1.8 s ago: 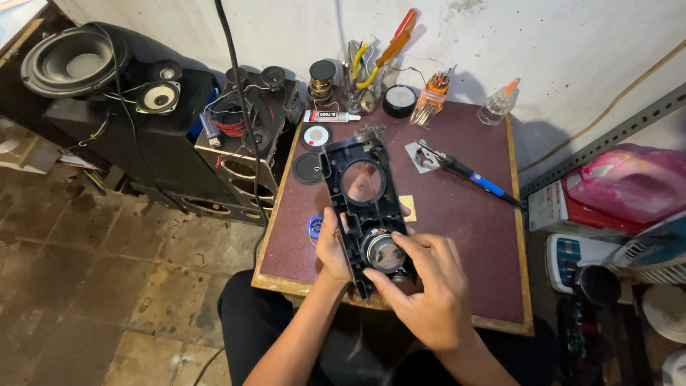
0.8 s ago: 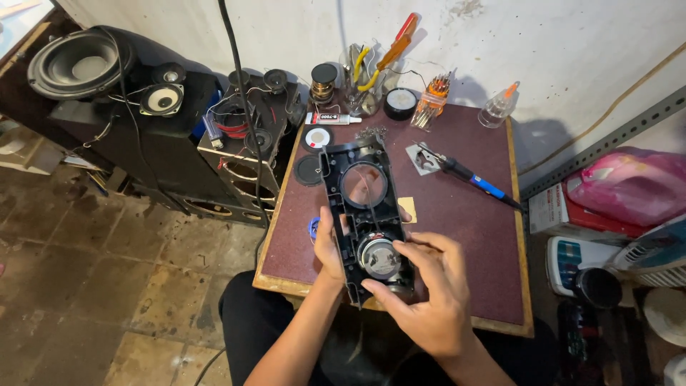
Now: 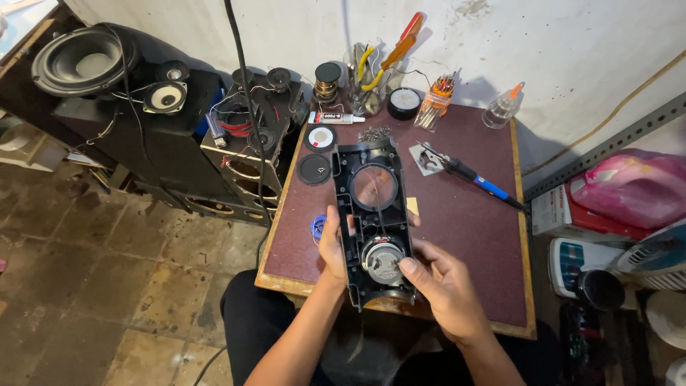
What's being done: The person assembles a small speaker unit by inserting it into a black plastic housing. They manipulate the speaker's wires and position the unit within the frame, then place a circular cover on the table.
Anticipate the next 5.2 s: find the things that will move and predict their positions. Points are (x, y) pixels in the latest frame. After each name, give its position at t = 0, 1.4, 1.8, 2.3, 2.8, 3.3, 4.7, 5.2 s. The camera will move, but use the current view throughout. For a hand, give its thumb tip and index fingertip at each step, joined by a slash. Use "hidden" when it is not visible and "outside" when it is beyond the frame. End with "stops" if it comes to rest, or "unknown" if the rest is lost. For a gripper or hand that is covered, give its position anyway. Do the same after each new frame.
black speaker housing with two round holes: (376, 220) (381, 215) (381, 213) (382, 213) (387, 214) (406, 201) (410, 202) (413, 201)
small round speaker driver with silver magnet: (384, 261) (393, 252) (393, 252) (394, 250) (399, 253) (414, 240) stops
left hand: (333, 206)/(373, 192) (344, 203)/(381, 182) (346, 202)/(380, 185) (347, 202)/(379, 179) (354, 207)/(384, 181) (413, 248)/(403, 217) (417, 243)/(409, 216) (418, 245)/(412, 219)
right hand: (403, 263)/(389, 245) (378, 268)/(403, 240) (379, 267)/(403, 238) (381, 266)/(404, 235) (412, 253)/(407, 238) (424, 252)/(432, 226) (425, 244)/(426, 228) (426, 241)/(426, 231)

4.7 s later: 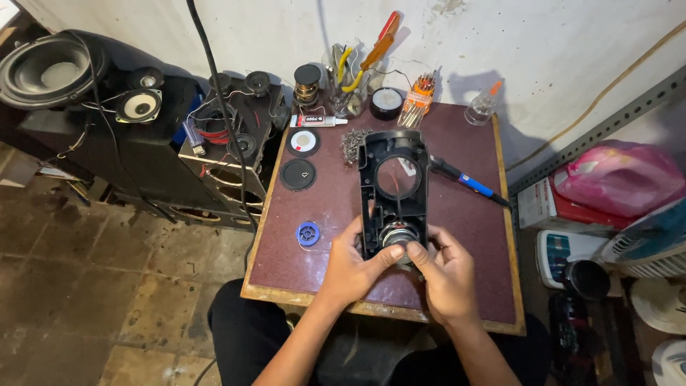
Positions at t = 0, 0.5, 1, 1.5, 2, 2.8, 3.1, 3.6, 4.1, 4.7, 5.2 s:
black speaker housing with two round holes: (394, 204) (397, 203) (400, 206) (394, 201) (394, 204) (420, 281) (407, 286) (404, 298) (406, 298) (412, 290) (412, 193)
small round speaker driver with silver magnet: (400, 240) (400, 240) (403, 242) (401, 238) (400, 241) (410, 228) (409, 243) (409, 254) (411, 256) (408, 228) (411, 235)
left hand: (402, 247)/(393, 218) (403, 248)/(396, 221) (405, 251)/(402, 226) (399, 249)/(394, 221) (400, 249)/(396, 228) (391, 250)/(400, 225) (383, 274)/(389, 237) (371, 275)/(382, 265) (375, 275)/(387, 267) (381, 259)/(387, 224) (410, 244)/(396, 232)
right hand: (411, 246)/(412, 230) (412, 243)/(411, 232) (412, 245)/(412, 238) (409, 249)/(414, 226) (406, 249)/(410, 234) (418, 257)/(429, 225) (424, 272)/(430, 239) (422, 284)/(444, 259) (419, 280)/(445, 261) (431, 269)/(436, 230) (423, 245)/(427, 235)

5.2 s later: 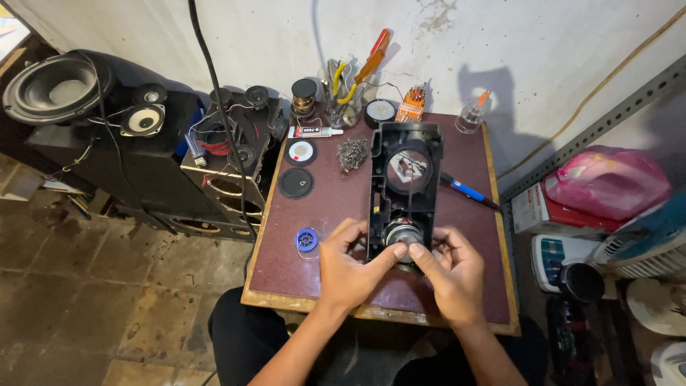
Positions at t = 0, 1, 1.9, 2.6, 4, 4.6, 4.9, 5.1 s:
black speaker housing with two round holes: (404, 197) (404, 215) (401, 217) (405, 217) (395, 211) (391, 205) (397, 204) (402, 207)
small round speaker driver with silver magnet: (404, 238) (405, 253) (402, 253) (405, 254) (401, 240) (402, 239) (408, 242) (417, 241)
left hand: (402, 245)/(389, 235) (402, 256)/(390, 235) (401, 255)/(387, 236) (405, 259)/(388, 235) (375, 245)/(383, 247) (379, 248)/(380, 236) (389, 256)/(384, 234) (401, 263)/(390, 233)
right hand: (416, 247)/(419, 238) (424, 222)/(430, 206) (412, 235)/(408, 230) (451, 228)/(447, 216) (417, 246)/(412, 229) (395, 254)/(415, 227) (399, 256)/(422, 226) (407, 252)/(423, 225)

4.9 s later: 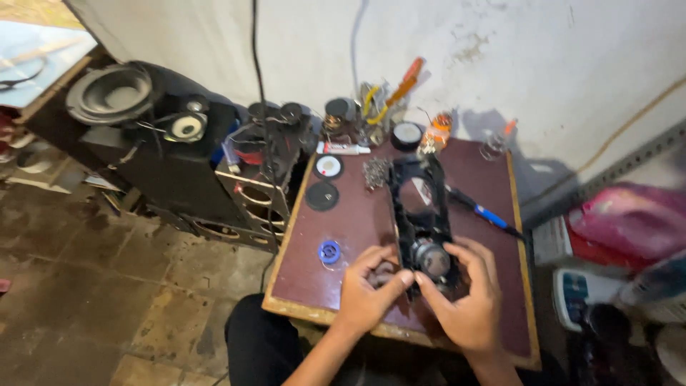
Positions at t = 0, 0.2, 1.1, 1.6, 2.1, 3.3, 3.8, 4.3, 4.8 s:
black speaker housing with two round holes: (422, 223) (426, 227) (441, 259) (439, 258) (436, 255) (393, 242) (421, 253) (648, 347) outside
small round speaker driver with silver magnet: (431, 261) (439, 262) (469, 275) (468, 273) (467, 270) (429, 264) (458, 278) (627, 378) outside
left hand: (411, 273)/(407, 251) (423, 281)/(413, 251) (414, 306)/(413, 310) (404, 298)/(408, 311) (400, 303)/(415, 299) (423, 275)/(409, 246) (446, 287)/(435, 266) (453, 318)/(451, 274) (468, 318)/(468, 284)
right hand: (422, 274)/(447, 246) (429, 271)/(447, 245) (469, 286)/(470, 261) (466, 284)/(458, 256) (441, 312)/(469, 229) (437, 273)/(439, 231) (432, 312)/(466, 237) (553, 355)/(641, 352) outside

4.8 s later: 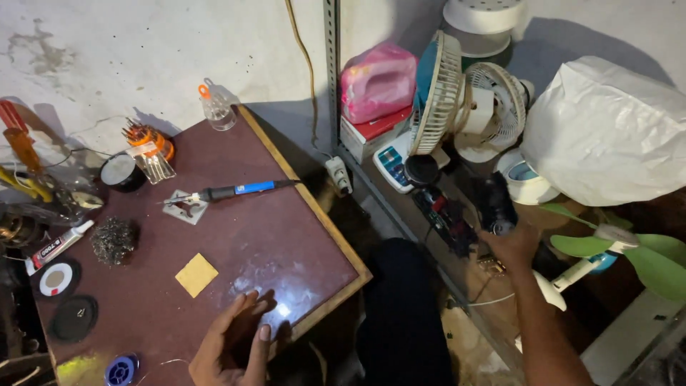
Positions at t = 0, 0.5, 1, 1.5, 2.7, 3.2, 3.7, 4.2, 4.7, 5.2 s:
black speaker housing with two round holes: (491, 202) (470, 186) (464, 188) (488, 185) (474, 185) (465, 188) (483, 180) (479, 192) stops
small round speaker driver with silver magnet: (499, 225) (486, 205) (480, 205) (493, 207) (486, 208) stops
left hand: (265, 325)/(245, 294) (267, 326)/(247, 294) (268, 321)/(248, 292) (269, 323)/(248, 291) (267, 326)/(248, 297) (251, 338)/(232, 306) (254, 333)/(238, 303) (346, 289)/(351, 278) (376, 274)/(379, 265) (368, 272)/(373, 260)
right hand: (480, 231)/(503, 218) (474, 218)/(498, 189) (468, 217)/(486, 200) (473, 210)/(490, 206) (430, 213)/(441, 191) (461, 218)/(465, 219) (484, 204)/(493, 190) (437, 218)/(456, 219) (450, 230)/(448, 223) (444, 236)/(455, 227)

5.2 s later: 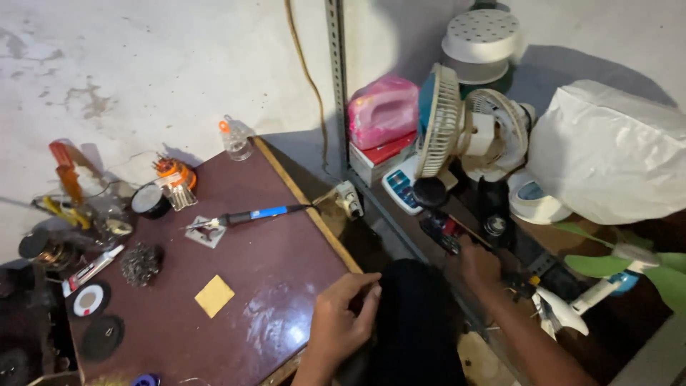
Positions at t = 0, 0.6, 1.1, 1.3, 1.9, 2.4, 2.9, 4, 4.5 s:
black housing half with red tape strips: (448, 233) (418, 218) (283, 281) (259, 298) (240, 299) (246, 310) (207, 319) hidden hidden
flat black plastic panel piece: hidden hidden hidden hidden (320, 266) (333, 296) (330, 278) (460, 239) (434, 240)
left hand: (376, 289)/(381, 277) (358, 284)/(356, 261) (232, 329)/(239, 300) (201, 351)/(205, 326) (171, 372)/(165, 377) (171, 381)/(168, 383) outside/(132, 375) unknown
right hand: (455, 256)/(465, 247) (434, 255)/(435, 232) (294, 329)/(282, 308) (251, 353)/(232, 336) (315, 269)/(311, 236) (307, 287)/(296, 254) (315, 263)/(307, 235) (479, 216)/(476, 217) (446, 204)/(459, 195)

